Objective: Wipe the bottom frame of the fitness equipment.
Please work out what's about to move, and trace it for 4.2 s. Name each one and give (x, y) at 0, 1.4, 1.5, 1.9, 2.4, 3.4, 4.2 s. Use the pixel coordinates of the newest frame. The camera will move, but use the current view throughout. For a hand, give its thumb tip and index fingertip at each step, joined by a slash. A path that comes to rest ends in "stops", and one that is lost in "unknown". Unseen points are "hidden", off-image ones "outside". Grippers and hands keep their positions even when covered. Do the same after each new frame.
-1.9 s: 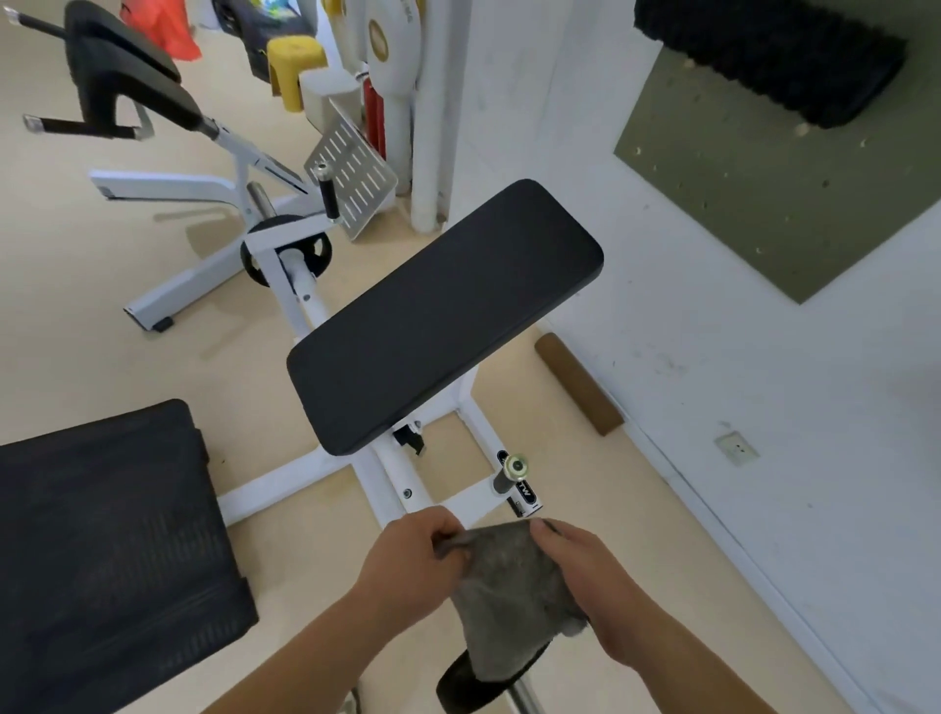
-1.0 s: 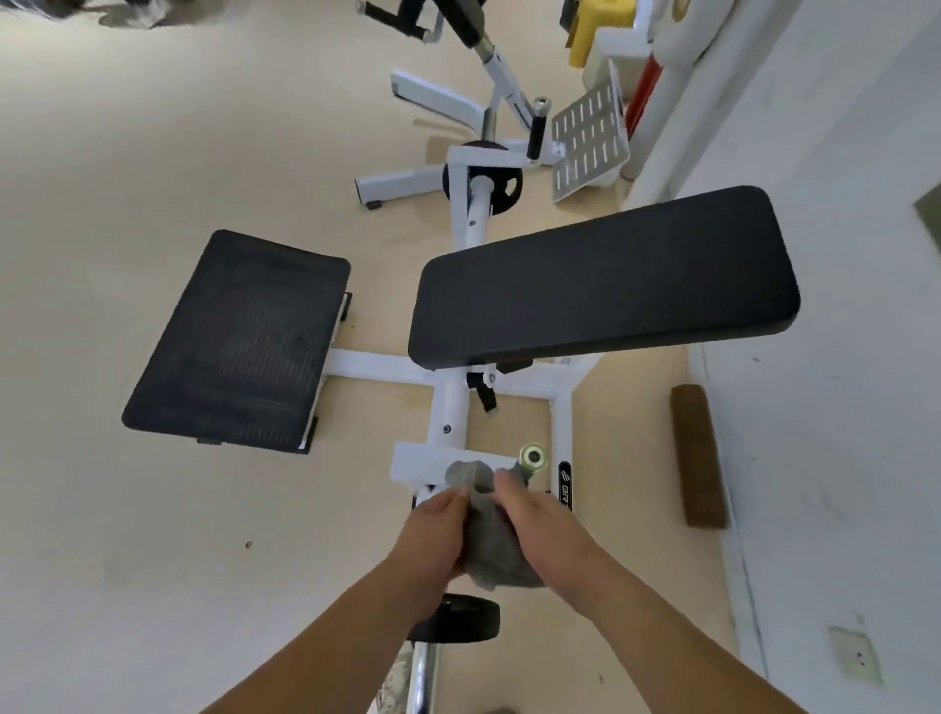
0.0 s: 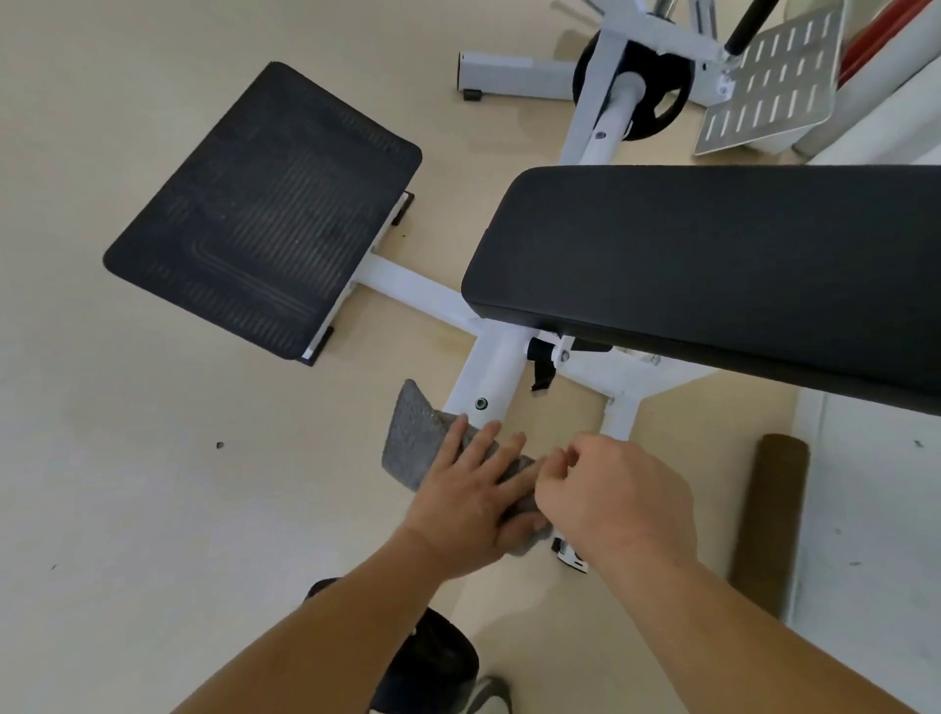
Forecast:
grey cleaning cloth: (448, 459) (421, 451) (422, 459) (457, 468) (442, 451) (612, 648) (761, 561)
left hand: (536, 509)/(542, 453) (458, 429)/(441, 403) (501, 467)/(475, 414) (505, 433)/(476, 426) (533, 427)/(500, 449) (597, 621)/(608, 673) (745, 508)/(756, 517)
right hand: (562, 442)/(575, 474) (569, 440)/(584, 481) (564, 439)/(581, 479) (557, 440)/(578, 480) (568, 437)/(587, 478) (672, 507)/(666, 472) (748, 523)/(740, 516)

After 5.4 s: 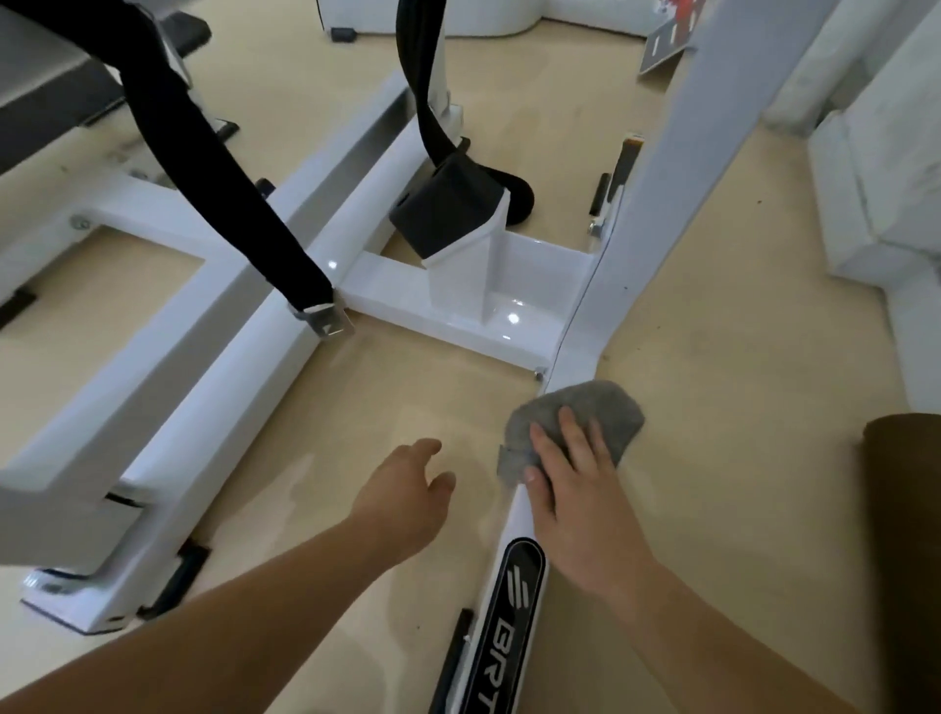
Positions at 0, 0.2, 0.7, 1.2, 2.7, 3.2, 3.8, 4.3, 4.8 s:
grey cleaning cloth: (570, 424) (562, 411) (562, 398) (551, 403) (522, 542) (520, 503) (527, 462) (524, 444) (494, 567)
left hand: (449, 467)/(436, 436) (443, 500)/(433, 446) (443, 526)/(430, 457) (443, 512)/(432, 459) (396, 658)/(374, 579) (396, 604)/(377, 536) (398, 556)/(381, 484) (396, 559)/(381, 489) (415, 635)/(395, 556)
right hand: (534, 462)/(534, 427) (524, 422)/(531, 388) (517, 411)/(539, 363) (514, 433)/(542, 372) (467, 641)/(462, 575) (469, 578)/(494, 581) (471, 533)/(495, 541) (464, 495)/(497, 504) (431, 644)/(465, 643)

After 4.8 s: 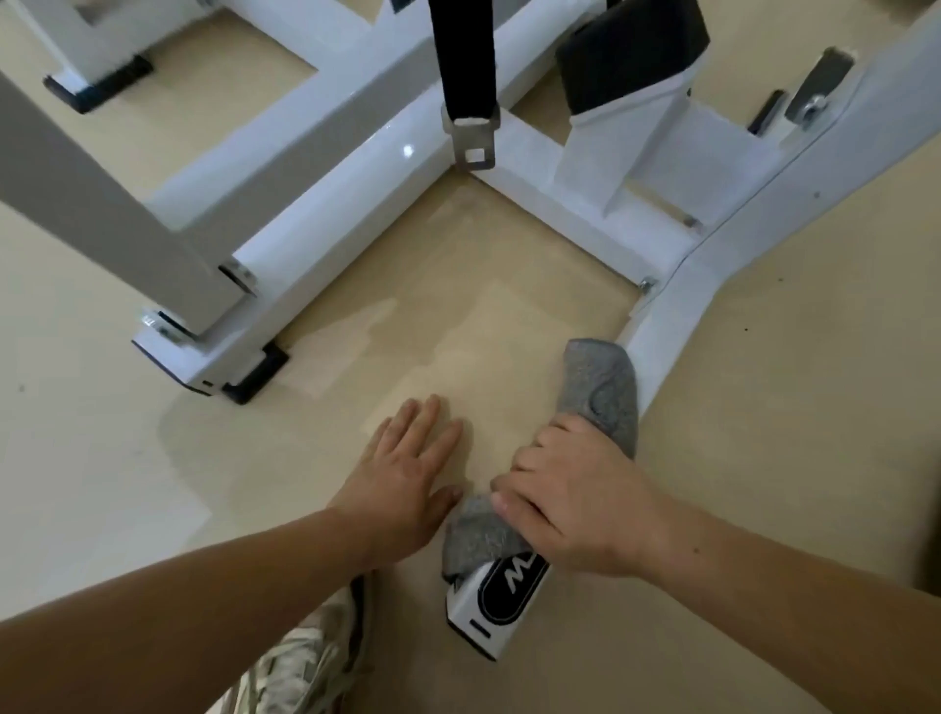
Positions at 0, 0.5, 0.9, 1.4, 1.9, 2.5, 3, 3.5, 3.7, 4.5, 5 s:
grey cleaning cloth: (566, 442) (521, 466) (580, 437) (654, 361) (695, 331) (677, 361) (657, 378) (626, 430) (596, 524) (598, 519) (661, 384)
left hand: (468, 480)/(460, 411) (413, 488)/(410, 421) (448, 479)/(444, 413) (597, 408)/(585, 352) (662, 402)/(676, 329) (687, 404)/(665, 325) (612, 408)/(627, 351) (556, 496)/(544, 426) (548, 512)/(536, 447) (547, 454)/(545, 407) (550, 406)/(548, 371)
right hand: (495, 485)/(514, 500) (433, 557)/(491, 539) (533, 513)/(521, 450) (653, 378)/(692, 341) (705, 333)/(719, 314) (652, 359)/(680, 348) (637, 369)/(670, 363) (596, 423)/(653, 407) (539, 519)/(615, 482) (543, 518)/(618, 482) (623, 373)/(684, 358)

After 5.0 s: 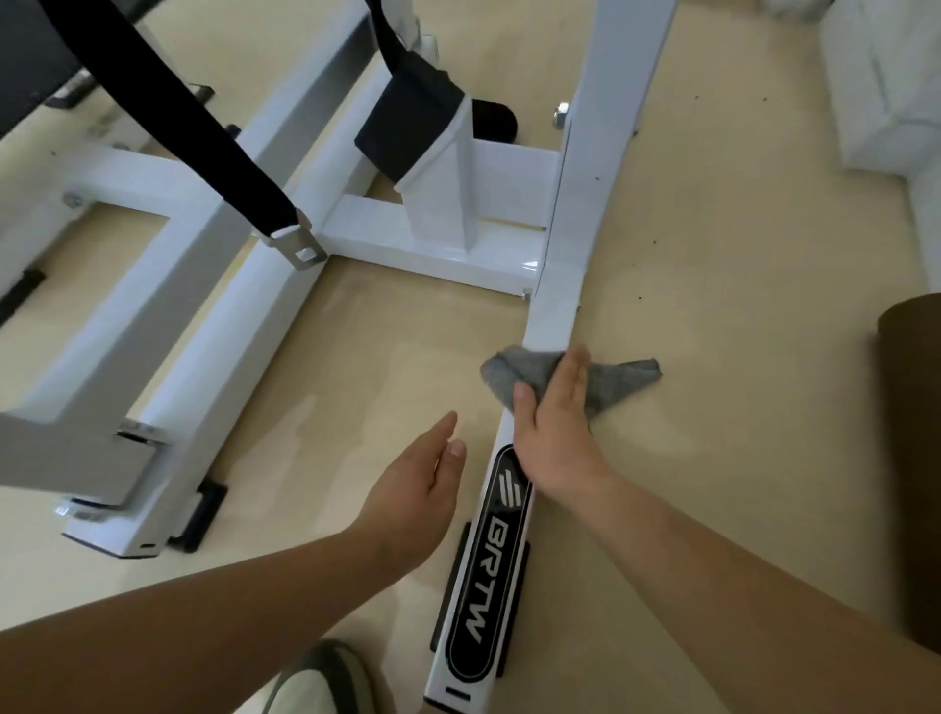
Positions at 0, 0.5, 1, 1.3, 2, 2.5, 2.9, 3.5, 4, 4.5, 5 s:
grey cleaning cloth: (559, 380) (380, 457) (93, 557) (119, 537) (124, 568) (94, 582) (96, 572) (136, 552) outside outside outside
left hand: (458, 442)/(455, 409) (371, 405)/(422, 420) (16, 569)/(40, 564) (80, 554)/(91, 546) (103, 522)/(68, 509) (86, 532)/(48, 511) (71, 532)/(56, 504) (86, 507)/(131, 482) unknown
right hand: (519, 384)/(573, 348) (352, 381)/(346, 364) (220, 441)/(224, 477) (196, 484)/(214, 513) (216, 436)/(242, 458) (225, 475)/(234, 509) (200, 474)/(216, 501) (72, 474)/(41, 496) outside unknown

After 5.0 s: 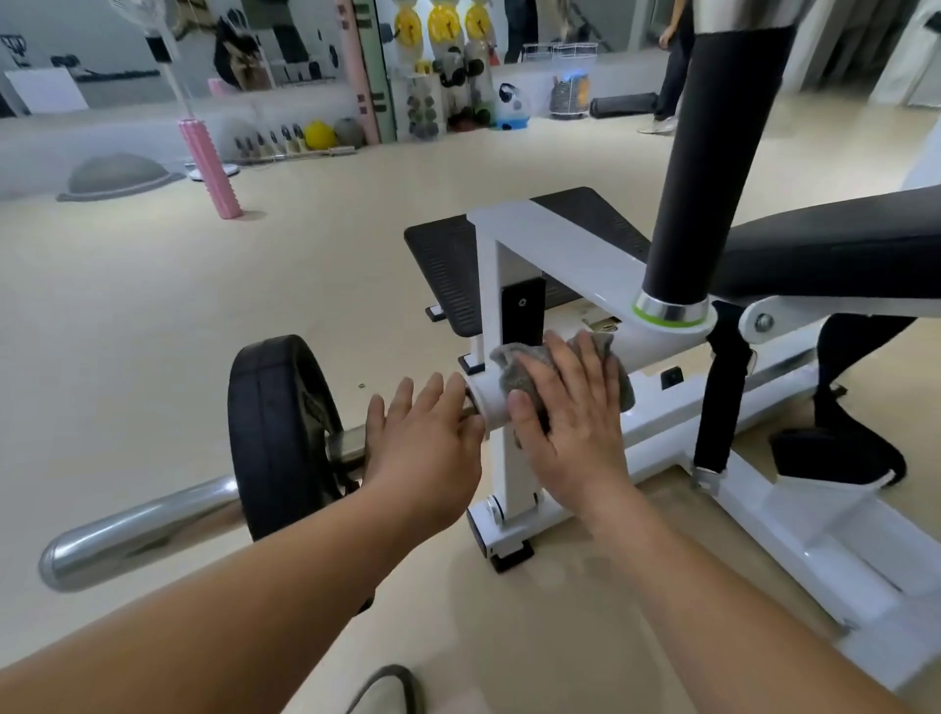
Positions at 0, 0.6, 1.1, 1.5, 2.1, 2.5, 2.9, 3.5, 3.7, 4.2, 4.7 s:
grey cleaning cloth: (559, 371) (597, 356) (609, 373) (664, 361) (651, 365) (640, 349) (656, 345) (588, 459) (556, 455) (544, 468) (536, 499)
left hand: (468, 409)/(462, 385) (476, 396)/(453, 361) (515, 401)/(498, 346) (576, 391)/(582, 354) (593, 378)/(606, 347) (594, 371)/(608, 346) (582, 363)/(608, 339) (525, 480)/(547, 470) (485, 454)/(483, 448) (472, 453)/(465, 436) (462, 468)/(456, 461)
right hand: (521, 393)/(522, 352) (576, 346)/(575, 332) (596, 370)/(606, 331) (635, 365)/(656, 324) (615, 368)/(639, 331) (617, 356)/(655, 328) (631, 342)/(664, 319) (571, 452)/(572, 424) (548, 443)/(558, 411) (507, 465)/(538, 443) (507, 496)/(539, 481)

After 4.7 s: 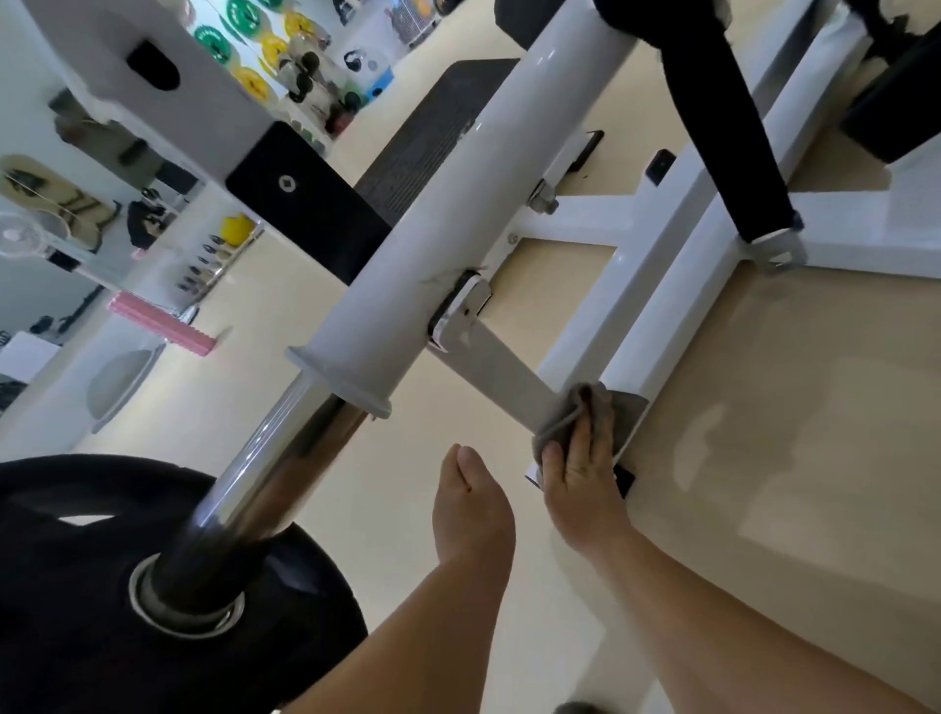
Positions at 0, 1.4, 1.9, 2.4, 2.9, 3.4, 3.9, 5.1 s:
grey cleaning cloth: (585, 420) (468, 393) (539, 437) (530, 413) (541, 430) (546, 443) (602, 370) (640, 315)
black strap with metal buckle: (720, 125) (720, 125) (720, 125) (720, 125) (720, 125) (720, 125) (720, 125) (723, 97)
left hand: (456, 450)/(457, 441) (435, 378)/(458, 371) (502, 409)/(492, 392) (478, 388)/(508, 382) (480, 396)/(476, 375) (563, 447)/(509, 406) (606, 360)/(595, 333) (666, 263)/(633, 268)
right hand: (546, 439)/(577, 395) (564, 375)/(549, 346) (581, 402)/(555, 356) (562, 384)/(551, 356) (600, 401)/(553, 355) (630, 401)/(577, 366) (644, 379)/(616, 403) (762, 183)/(771, 220)

